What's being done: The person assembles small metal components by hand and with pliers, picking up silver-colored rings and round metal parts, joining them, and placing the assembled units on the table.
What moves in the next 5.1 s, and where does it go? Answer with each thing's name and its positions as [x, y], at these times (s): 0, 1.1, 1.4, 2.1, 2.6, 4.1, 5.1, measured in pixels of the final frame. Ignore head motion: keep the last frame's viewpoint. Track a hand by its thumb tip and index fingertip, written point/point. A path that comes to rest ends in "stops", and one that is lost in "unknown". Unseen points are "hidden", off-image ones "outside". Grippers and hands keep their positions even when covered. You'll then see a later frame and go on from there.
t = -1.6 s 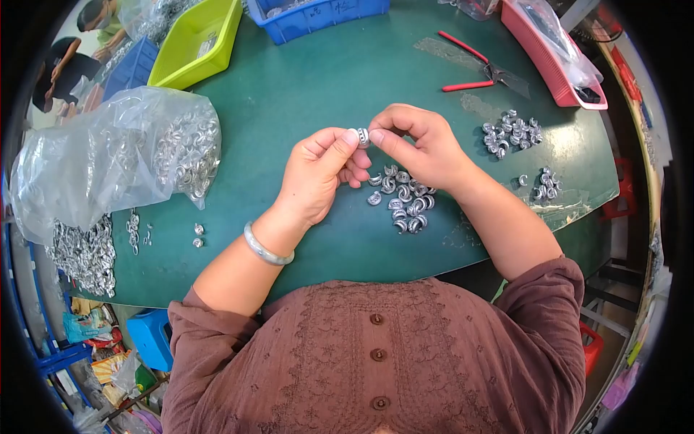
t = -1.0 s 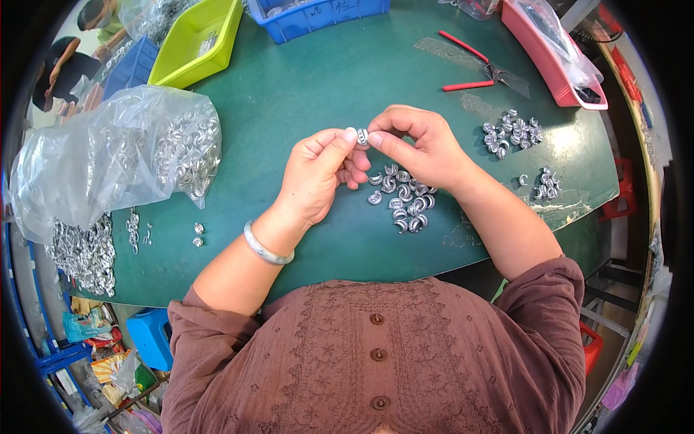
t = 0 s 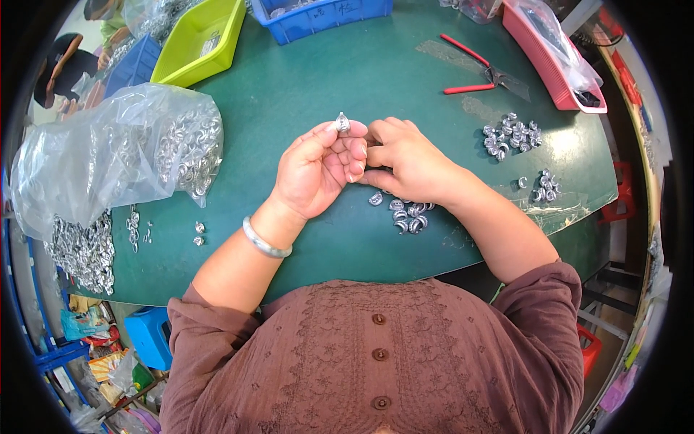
silver crescent metal piece: [342, 124] [328, 149] [328, 150] [329, 153] hidden hidden hidden
silver crescent metal piece: [378, 180] [378, 180] [378, 180] [378, 180] [378, 180] [367, 144] [369, 141]
left hand: [330, 123]/[359, 128] [364, 142]/[361, 132] [360, 142]/[363, 132] [361, 143]/[365, 126] [356, 134]/[367, 131] [353, 132]/[361, 144] [372, 147]/[373, 147]
right hand: [366, 181]/[364, 165] [377, 141]/[376, 131] [377, 138]/[375, 130] [378, 129]/[375, 126] [378, 128]/[365, 125] [382, 151]/[379, 145] [383, 141]/[382, 136]

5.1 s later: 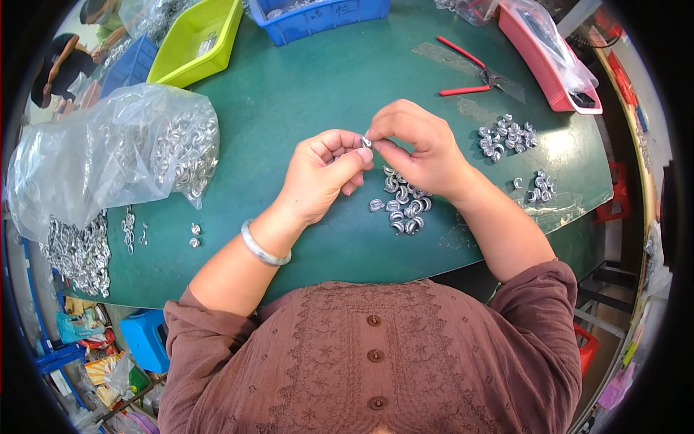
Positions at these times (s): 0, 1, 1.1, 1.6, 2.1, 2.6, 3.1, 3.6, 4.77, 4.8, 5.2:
silver crescent metal piece: hidden hidden hidden hidden hidden [376, 143] [371, 145] [369, 145] [361, 139] [361, 139] hidden
left hand: [369, 148]/[370, 148] [365, 151]/[359, 131] [363, 150]/[357, 132] [361, 146]/[356, 133] [364, 154]/[355, 112] [354, 138]/[370, 149] [361, 140]/[374, 153] [356, 136]/[368, 159] [363, 147]/[364, 128] [363, 148]/[363, 127] [341, 140]/[349, 126]
right hand: [380, 143]/[379, 137] [388, 178]/[393, 167] [391, 173]/[395, 165] [401, 166]/[400, 166] [397, 166]/[398, 165] [384, 145]/[380, 126] [385, 146]/[373, 127] [380, 148]/[364, 125] [396, 127]/[384, 112] [400, 123]/[389, 111] [400, 184]/[397, 175]

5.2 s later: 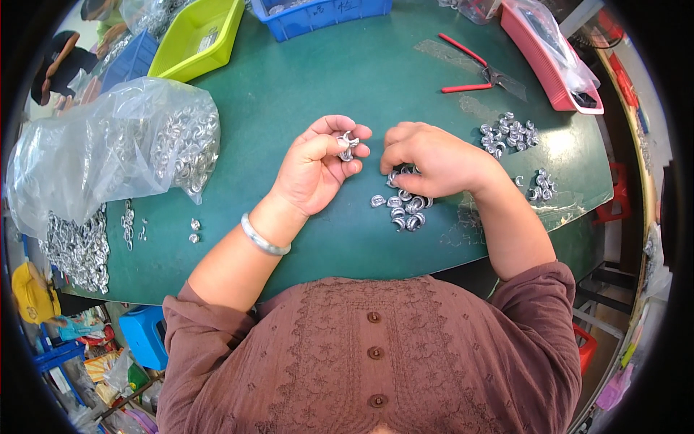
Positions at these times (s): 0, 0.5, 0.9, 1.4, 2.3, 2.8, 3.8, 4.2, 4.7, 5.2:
silver crescent metal piece: [393, 179] [381, 132] [373, 136] [368, 137] [361, 135] [340, 128] hidden hidden hidden hidden
left hand: [343, 135]/[350, 121] [363, 141]/[371, 145] [361, 135]/[371, 139] [354, 131]/[363, 140] [348, 124]/[369, 144] [331, 121]/[353, 139] [361, 134]/[371, 150] [371, 148]/[369, 132] stops
right hand: [401, 181]/[398, 171] [385, 143]/[383, 129] [377, 146]/[373, 125] [380, 148]/[371, 130] [380, 144]/[374, 118] [399, 185]/[395, 171] [378, 156]/[364, 114] [380, 143]/[379, 140] [382, 146]/[382, 139] [390, 149]/[389, 129]

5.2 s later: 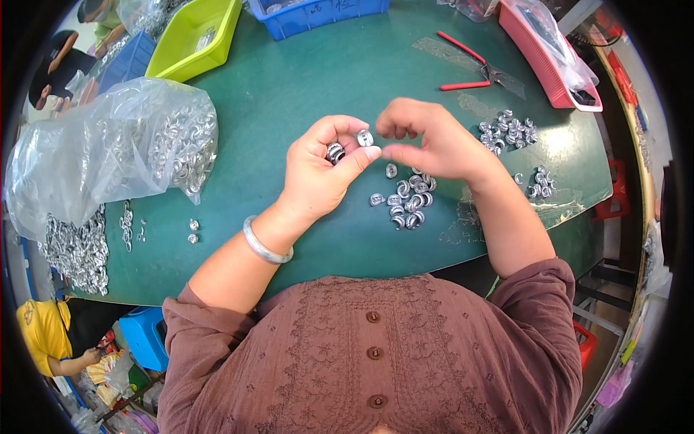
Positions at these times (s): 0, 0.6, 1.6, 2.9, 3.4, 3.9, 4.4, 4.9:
silver crescent metal piece: [364, 138] [340, 136] hidden hidden hidden hidden hidden hidden
silver crescent metal piece: [390, 170] [380, 140] [372, 137] [369, 131] [368, 132] [348, 116] hidden hidden
silver crescent metal piece: [376, 200] [376, 200] [376, 200] [376, 200] [376, 200] [376, 200] [382, 169] [386, 139]
left hand: [375, 151]/[367, 129] [338, 129]/[344, 120] [361, 132]/[376, 140] [367, 144]/[372, 142] [370, 145]/[373, 131] [342, 122]/[355, 115] [343, 121]/[357, 132] [382, 142]/[385, 154]
right hand: [390, 148]/[388, 127] [388, 157]/[379, 136] [384, 148]/[378, 129] [384, 141]/[383, 131] [382, 137]/[385, 119] [389, 139]/[390, 123] [383, 190]/[376, 178] [392, 147]/[380, 129]

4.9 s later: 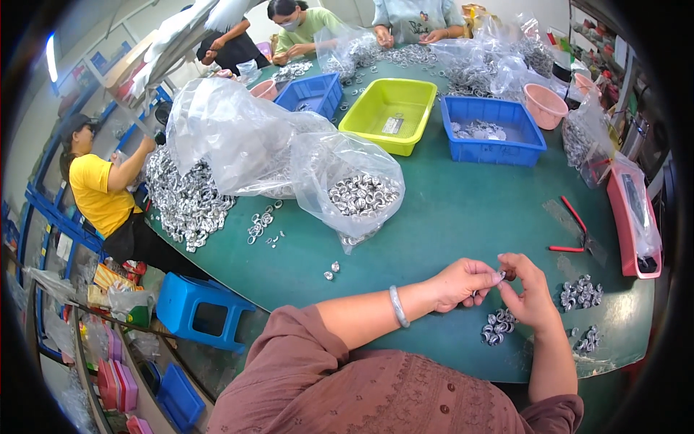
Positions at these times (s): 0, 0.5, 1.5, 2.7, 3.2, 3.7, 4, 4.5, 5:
silver crescent metal piece: [503, 275] [495, 267] [498, 269] [494, 270] [494, 267] [490, 260] hidden hidden hidden
silver crescent metal piece: hidden hidden hidden hidden hidden [510, 302] [509, 296] [497, 278] [497, 274]
left hand: [498, 275]/[496, 285] [488, 262]/[489, 275] [490, 269]/[495, 269] [487, 277]/[493, 261] [492, 278]/[495, 264] [489, 270]/[493, 260] [488, 261]/[493, 267] [493, 273]/[494, 281] [491, 267]/[492, 277]
right hand: [504, 282]/[503, 266] [498, 275]/[500, 264] [500, 276]/[503, 263] [500, 275]/[501, 272] [501, 277]/[502, 270] [521, 284]/[516, 278] [513, 298]/[510, 292] [507, 278]/[505, 270] [503, 282]/[503, 260]

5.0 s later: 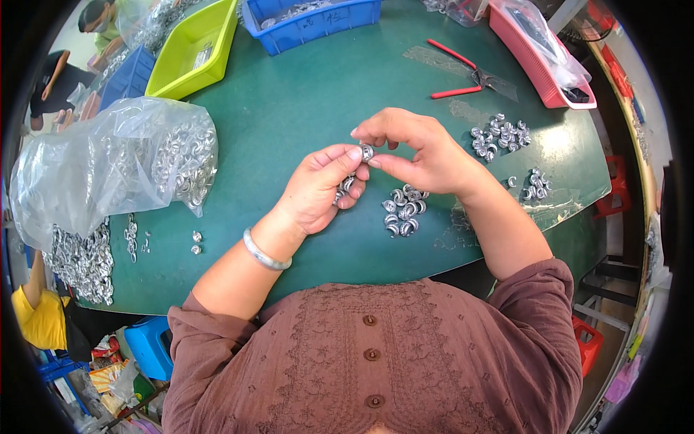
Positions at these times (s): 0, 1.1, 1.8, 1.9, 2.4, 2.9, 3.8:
silver crescent metal piece: [389, 206] [389, 206] [389, 206] [389, 206] [381, 181] [372, 155] [367, 149]
left hand: [355, 149]/[365, 159] [365, 154]/[362, 145] [357, 141]/[371, 164] [352, 140]/[369, 158] [337, 140]/[351, 137] [364, 153]/[381, 165] [357, 146]/[365, 154]
right hand: [379, 159]/[362, 134] [376, 151]/[362, 138] [371, 149]/[367, 156] [376, 139]/[371, 149] [392, 203]/[389, 198] [380, 147]/[375, 141] [373, 158]/[365, 131]

